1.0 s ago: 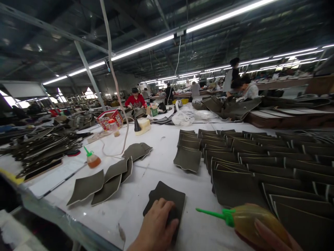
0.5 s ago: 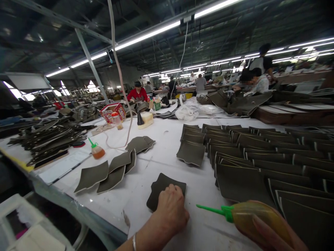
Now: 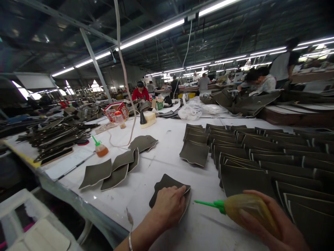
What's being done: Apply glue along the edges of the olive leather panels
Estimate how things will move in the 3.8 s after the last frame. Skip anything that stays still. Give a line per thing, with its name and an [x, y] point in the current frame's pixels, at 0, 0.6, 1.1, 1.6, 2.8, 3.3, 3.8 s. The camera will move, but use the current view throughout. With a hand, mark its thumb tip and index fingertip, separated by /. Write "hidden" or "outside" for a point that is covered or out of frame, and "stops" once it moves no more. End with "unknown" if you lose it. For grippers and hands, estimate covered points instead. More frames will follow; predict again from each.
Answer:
amber glue bottle with green nozzle: [246, 212] [225, 197] [225, 201] [224, 201] hidden [225, 213] [224, 218]
left hand: [181, 196]/[187, 191] [182, 199]/[186, 199] [182, 202]/[187, 199] [182, 201]/[187, 195] stops
right hand: [245, 210]/[248, 195] [217, 197]/[226, 184] [217, 193]/[226, 186] [220, 194]/[226, 189] unknown

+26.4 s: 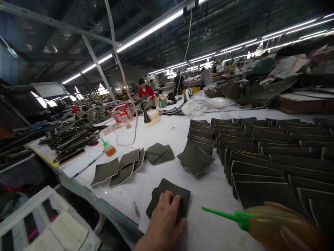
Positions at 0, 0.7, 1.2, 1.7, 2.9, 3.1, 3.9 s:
olive leather panel: [169, 201] [165, 197] stops
left hand: [182, 222]/[182, 202] [176, 206]/[178, 202] [176, 205]/[181, 200] [176, 201]/[184, 195] [178, 199]/[184, 195] [178, 199]/[184, 195] [177, 197]/[185, 191]

